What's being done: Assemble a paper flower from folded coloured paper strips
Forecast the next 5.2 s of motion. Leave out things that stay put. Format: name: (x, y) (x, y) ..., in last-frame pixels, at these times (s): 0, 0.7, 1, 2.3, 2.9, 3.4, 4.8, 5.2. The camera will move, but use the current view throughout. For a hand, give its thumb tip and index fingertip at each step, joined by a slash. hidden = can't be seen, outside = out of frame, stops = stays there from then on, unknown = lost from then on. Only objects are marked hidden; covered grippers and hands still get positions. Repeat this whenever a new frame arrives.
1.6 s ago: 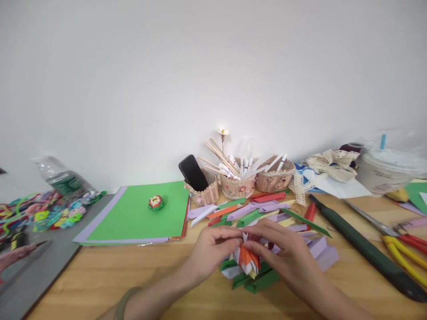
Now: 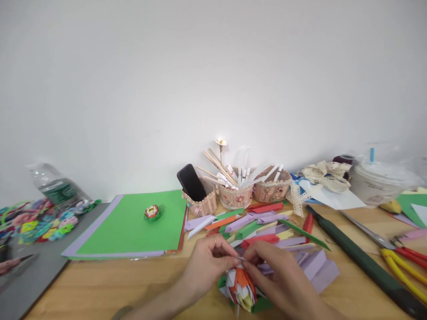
multicoloured folded paper flower: (241, 286) (242, 282) (243, 278) (232, 255) (233, 256) (226, 257) (242, 282) (242, 284)
left hand: (247, 261)/(236, 259) (242, 262)/(229, 259) (244, 268)/(241, 240) (240, 271)/(233, 245) (249, 277)/(233, 244) (219, 227)/(239, 246) (243, 257)/(240, 258) (244, 257)/(241, 258)
right hand: (244, 260)/(246, 271) (247, 260)/(247, 269) (252, 256)/(248, 266) (237, 257)/(250, 277) (242, 255)/(256, 277) (251, 238)/(249, 243) (242, 254)/(235, 250) (240, 254)/(239, 259)

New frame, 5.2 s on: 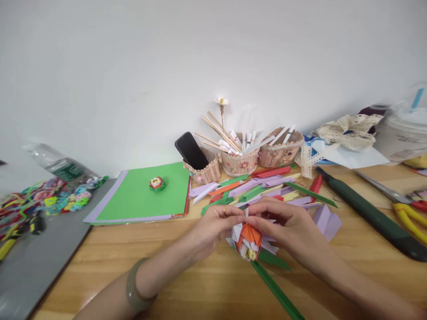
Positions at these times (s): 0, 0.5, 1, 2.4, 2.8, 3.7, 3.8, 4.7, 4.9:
multicoloured folded paper flower: (247, 239) (251, 235) (250, 233) (242, 253) (241, 246) (244, 241) (244, 241) (239, 220) (236, 215)
left hand: (249, 217)/(246, 218) (246, 214)/(245, 213) (249, 221)/(241, 217) (249, 233)/(238, 226) (248, 230)/(236, 223) (245, 225)/(237, 222) (242, 225)/(236, 223) (248, 234)/(247, 191) (242, 225)/(243, 197)
right hand: (245, 215)/(243, 219) (247, 213)/(247, 215) (248, 213)/(258, 220) (242, 232)/(247, 232) (241, 229)/(250, 234) (250, 220)/(246, 225) (252, 221)/(246, 227) (265, 216)/(255, 219) (248, 212)/(253, 227)

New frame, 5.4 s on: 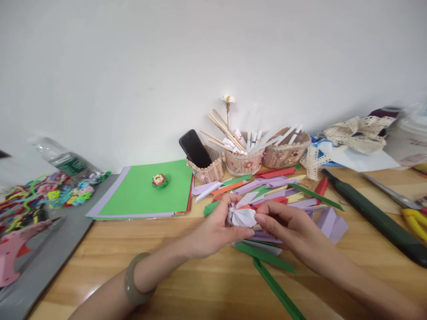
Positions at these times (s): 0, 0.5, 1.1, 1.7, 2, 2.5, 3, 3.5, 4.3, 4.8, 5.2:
multicoloured folded paper flower: (242, 216) (241, 216) (236, 219) (252, 224) (250, 228) (249, 243) (249, 246) (247, 235) (240, 213) stops
left hand: (258, 233)/(244, 207) (257, 234)/(241, 209) (237, 214)/(250, 212) (255, 220)/(260, 206) (250, 211)/(256, 212) (253, 221)/(244, 218) (255, 224)/(242, 220) (247, 216)/(244, 211) (253, 223)/(240, 200) (257, 229)/(240, 201) (260, 231)/(240, 203)
right hand: (253, 213)/(264, 231) (253, 214)/(265, 231) (263, 202)/(257, 199) (257, 211)/(250, 207) (255, 212)/(258, 216) (251, 221)/(256, 226) (250, 221)/(259, 227) (260, 218)/(258, 224) (249, 211)/(256, 225) (249, 215)/(260, 231) (248, 216)/(259, 232)

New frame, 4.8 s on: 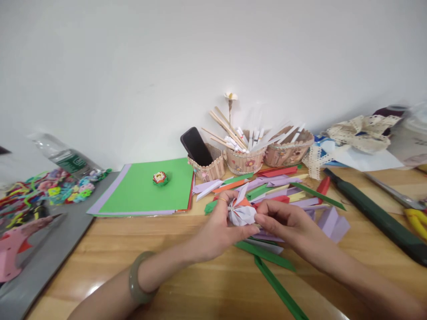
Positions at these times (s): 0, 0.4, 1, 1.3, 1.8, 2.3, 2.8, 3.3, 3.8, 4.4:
multicoloured folded paper flower: (242, 213) (242, 214) (250, 217) (256, 224) (261, 236) (258, 247) (259, 249) (257, 247) (256, 246) (256, 244)
left hand: (260, 228)/(242, 200) (262, 229)/(243, 201) (243, 214)/(250, 202) (247, 207)/(256, 207) (257, 217)/(250, 216) (256, 222)/(245, 220) (257, 224)/(246, 220) (256, 225)/(241, 219) stops
right hand: (252, 213)/(262, 229) (250, 214)/(262, 230) (264, 198)/(258, 197) (258, 204)/(258, 211) (256, 211)/(262, 221) (255, 222)/(259, 227) (253, 227)/(255, 224) (251, 226)/(252, 222) (250, 223)/(251, 228) (251, 220)/(255, 232)

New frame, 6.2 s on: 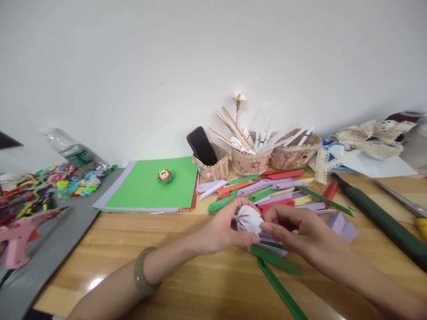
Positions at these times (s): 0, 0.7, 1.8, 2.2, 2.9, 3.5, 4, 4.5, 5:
multicoloured folded paper flower: (249, 220) (222, 204) (243, 217) (266, 219) (260, 203) (251, 199) (244, 203) (252, 201) (249, 205)
left hand: (267, 244)/(255, 215) (224, 190)/(234, 196) (235, 197)/(259, 207) (290, 234)/(265, 182) (270, 225)/(269, 190) (243, 193)/(265, 201) (247, 205)/(255, 205) (263, 217)/(257, 199) (262, 221)/(259, 189)
right hand: (258, 222)/(270, 239) (269, 236)/(261, 208) (240, 238)/(228, 203) (261, 231)/(251, 206) unknown

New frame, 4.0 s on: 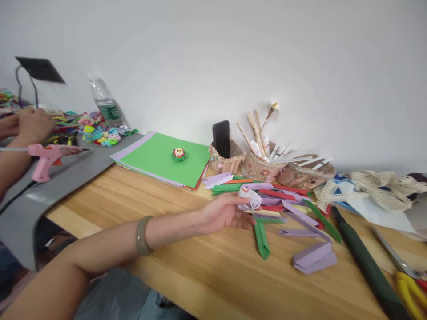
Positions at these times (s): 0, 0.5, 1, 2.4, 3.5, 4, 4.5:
multicoloured folded paper flower: (250, 198) (259, 197) (253, 202) (256, 212) (251, 202) stops
left hand: (252, 201)/(259, 203) (267, 211)/(263, 198) (260, 219)/(266, 192) (258, 209)/(262, 201) (256, 207)/(257, 195) (259, 212)/(258, 200) (257, 210)/(255, 198)

